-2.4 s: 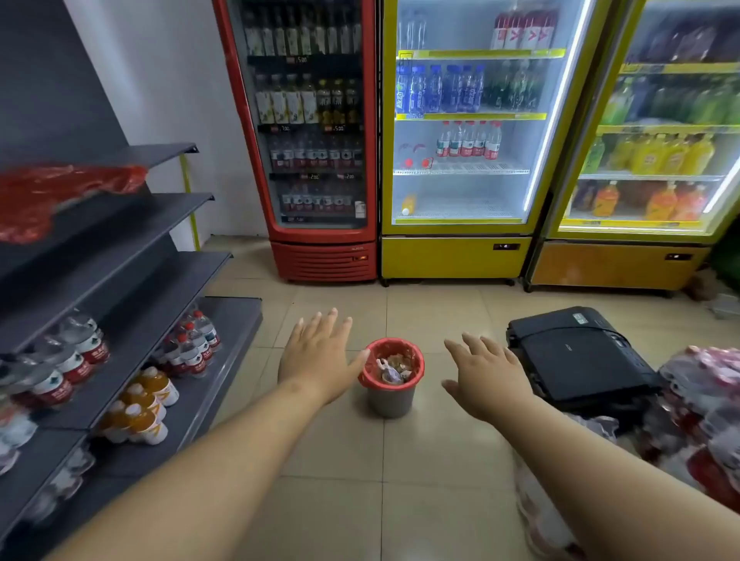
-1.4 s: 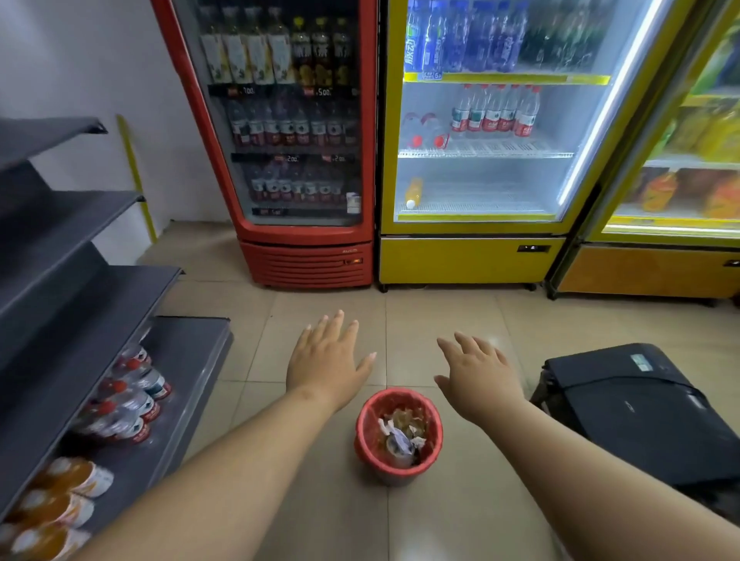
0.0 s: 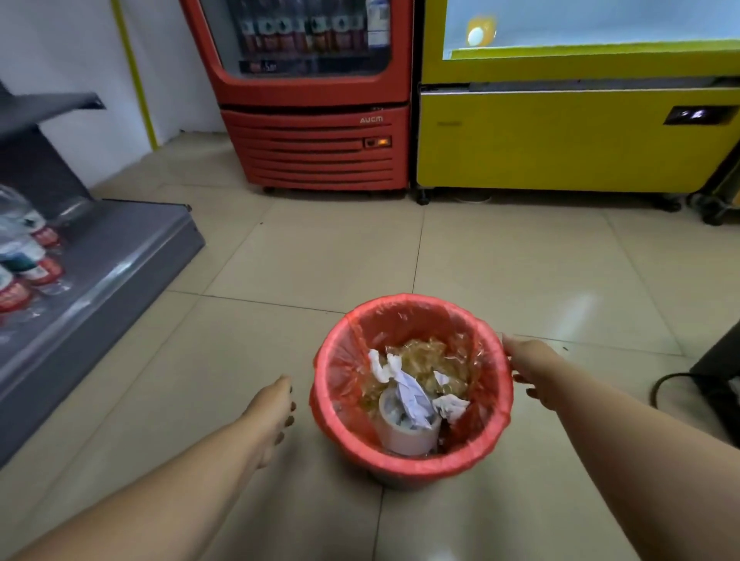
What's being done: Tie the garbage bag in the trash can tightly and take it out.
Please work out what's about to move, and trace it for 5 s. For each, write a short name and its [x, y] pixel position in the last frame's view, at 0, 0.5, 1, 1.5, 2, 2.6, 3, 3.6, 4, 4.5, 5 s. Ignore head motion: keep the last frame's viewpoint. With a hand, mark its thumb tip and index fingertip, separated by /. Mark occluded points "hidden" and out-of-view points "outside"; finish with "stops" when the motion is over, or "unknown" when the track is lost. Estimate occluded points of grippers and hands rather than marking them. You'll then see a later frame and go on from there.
red garbage bag with trash: [413, 384] [415, 388] [414, 393] [416, 387] [403, 400] [410, 411] [402, 401] [398, 395] [402, 399] [398, 403] [405, 403]
left hand: [287, 377]/[298, 389] [316, 393]/[340, 417] [300, 402]/[315, 409] [315, 326]/[323, 329] [314, 305]/[322, 305] [420, 316]/[448, 328] [439, 285]/[461, 306] [424, 291]/[431, 313] [417, 284]/[415, 283] [415, 321]/[406, 332] [371, 334]/[364, 341]
right hand: [492, 333]/[489, 357] [494, 363]/[479, 371] [518, 360]/[518, 369] [511, 286]/[512, 303] [504, 308]/[507, 318] [462, 255]/[466, 260] [437, 227]/[431, 231] [436, 288]/[431, 288] [422, 333]/[425, 332] [416, 360]/[423, 308] [483, 356]/[498, 382]

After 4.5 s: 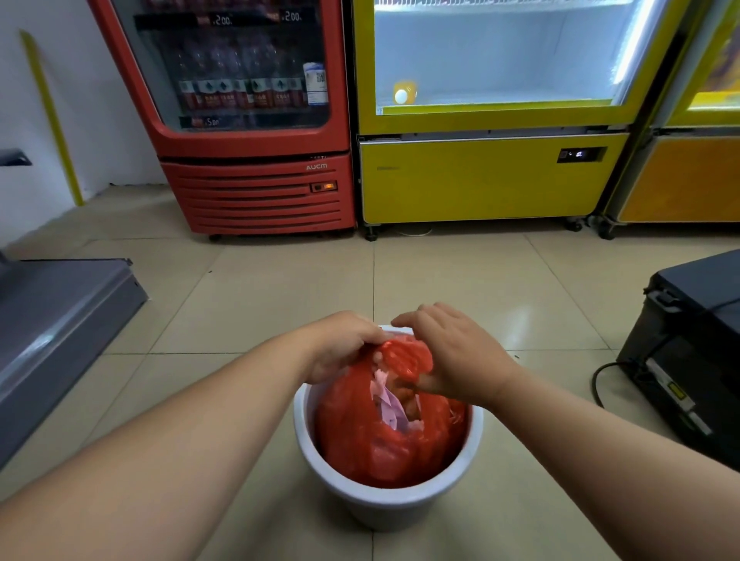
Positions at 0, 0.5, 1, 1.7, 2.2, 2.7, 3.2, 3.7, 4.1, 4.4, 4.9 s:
red garbage bag with trash: [391, 414] [393, 417] [393, 422] [390, 420] [388, 416] [394, 427] stops
left hand: [390, 341]/[386, 351] [349, 361]/[341, 370] [307, 382]/[297, 399] [321, 327]/[333, 346] [311, 337]/[320, 358] [409, 336]/[434, 380] [382, 313]/[426, 369] [391, 359]/[413, 366] [387, 360]/[391, 351] [386, 356]/[390, 358] [394, 356]/[401, 365]
right hand: [396, 376]/[397, 327] [454, 366]/[470, 388] [487, 392]/[509, 415] [466, 331]/[462, 347] [462, 334]/[457, 355] [399, 314]/[408, 336] [403, 350]/[414, 350] [402, 387]/[392, 384] [387, 395]/[405, 398] [394, 386]/[401, 387] [401, 384]/[402, 379]

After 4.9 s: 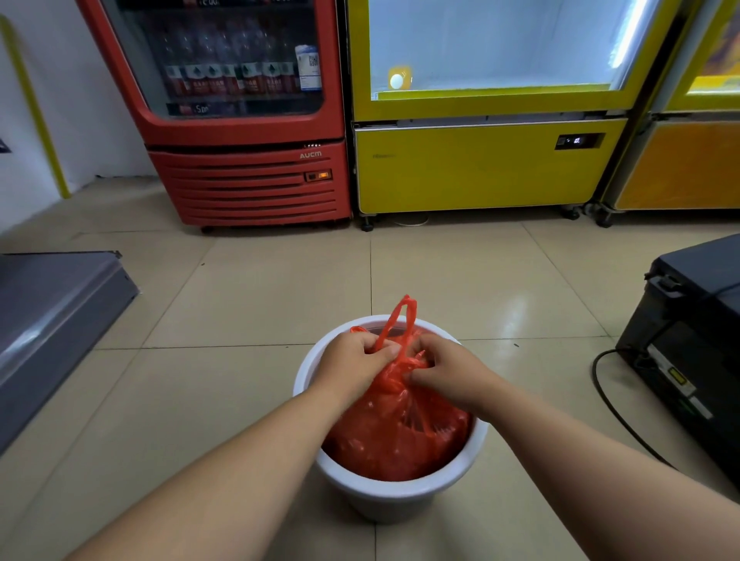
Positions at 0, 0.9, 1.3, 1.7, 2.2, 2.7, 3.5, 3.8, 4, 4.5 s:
left hand: [396, 345]/[403, 353] [399, 332]/[412, 355] [393, 343]/[405, 358] [400, 349]/[400, 358] [393, 356]/[396, 352] [399, 365]/[386, 388] [405, 369]/[399, 389] [397, 365]/[392, 388] [393, 367]/[393, 390] [383, 356]/[389, 361]
right hand: [404, 373]/[405, 367] [397, 374]/[408, 378] [400, 377]/[401, 336] [403, 370]/[411, 333] [404, 370]/[412, 353] [408, 373]/[415, 358] [400, 378]/[407, 389] [405, 382]/[412, 389] [400, 380]/[403, 380] [405, 394]/[415, 398]

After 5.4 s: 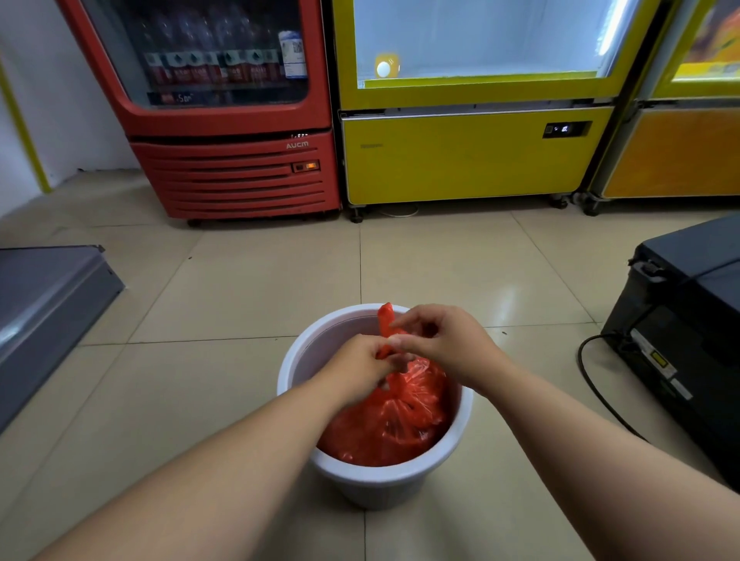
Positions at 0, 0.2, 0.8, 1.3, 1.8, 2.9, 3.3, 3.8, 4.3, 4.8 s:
red garbage bag with trash: [388, 407] [387, 407] [387, 412] [386, 411] [384, 411] [376, 408] [376, 403] [375, 402] [366, 404] [374, 398]
left hand: [412, 355]/[410, 366] [405, 360]/[415, 347] [383, 345]/[393, 330] [378, 344]/[379, 345] [374, 343]/[376, 341] [379, 369]/[392, 377] [350, 357]/[350, 357] [346, 351]/[346, 351] [341, 333]/[342, 307] [288, 374]/[285, 370]
right hand: [386, 339]/[388, 331] [426, 300]/[429, 312] [372, 389]/[389, 387] [389, 375]/[390, 374] [377, 367]/[387, 372] [406, 419]/[408, 405] [418, 380]/[413, 381] [413, 387]/[416, 386] [392, 398]/[392, 387] [390, 360]/[393, 359]

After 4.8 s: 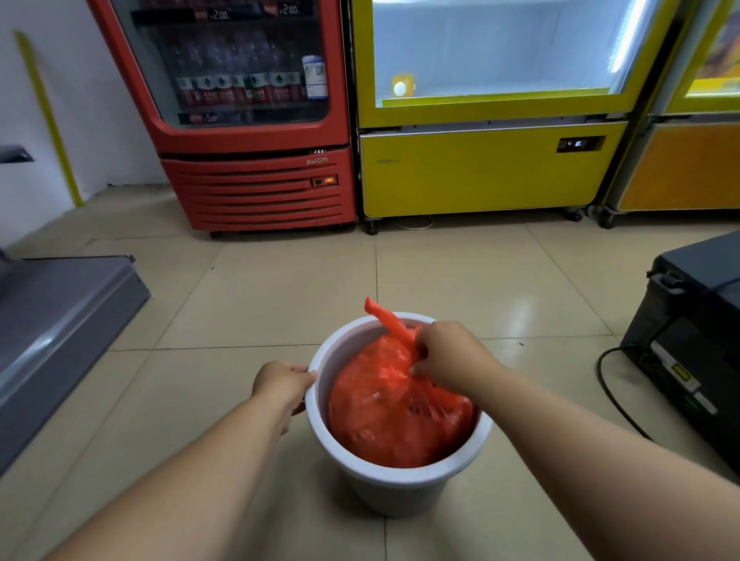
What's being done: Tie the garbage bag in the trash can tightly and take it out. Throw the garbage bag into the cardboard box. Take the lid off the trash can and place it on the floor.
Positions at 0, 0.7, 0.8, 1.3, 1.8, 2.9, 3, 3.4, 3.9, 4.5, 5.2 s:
red garbage bag with trash: [399, 401] [440, 253] [485, 197] hidden hidden hidden hidden hidden hidden hidden hidden
left hand: [315, 377]/[311, 374] [297, 165]/[298, 179] [323, 50]/[323, 79] unknown
right hand: [414, 365]/[416, 364] [503, 82]/[512, 93] outside unknown

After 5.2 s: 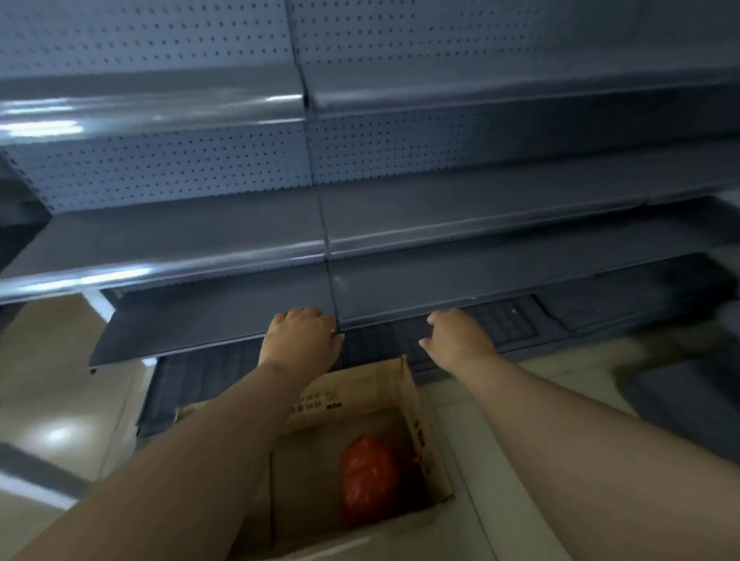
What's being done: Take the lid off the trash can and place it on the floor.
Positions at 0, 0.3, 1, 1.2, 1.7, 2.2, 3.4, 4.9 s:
left hand: [340, 328]/[331, 328] [556, 301]/[528, 294] unknown
right hand: [422, 334]/[430, 320] [661, 346]/[671, 337] unknown

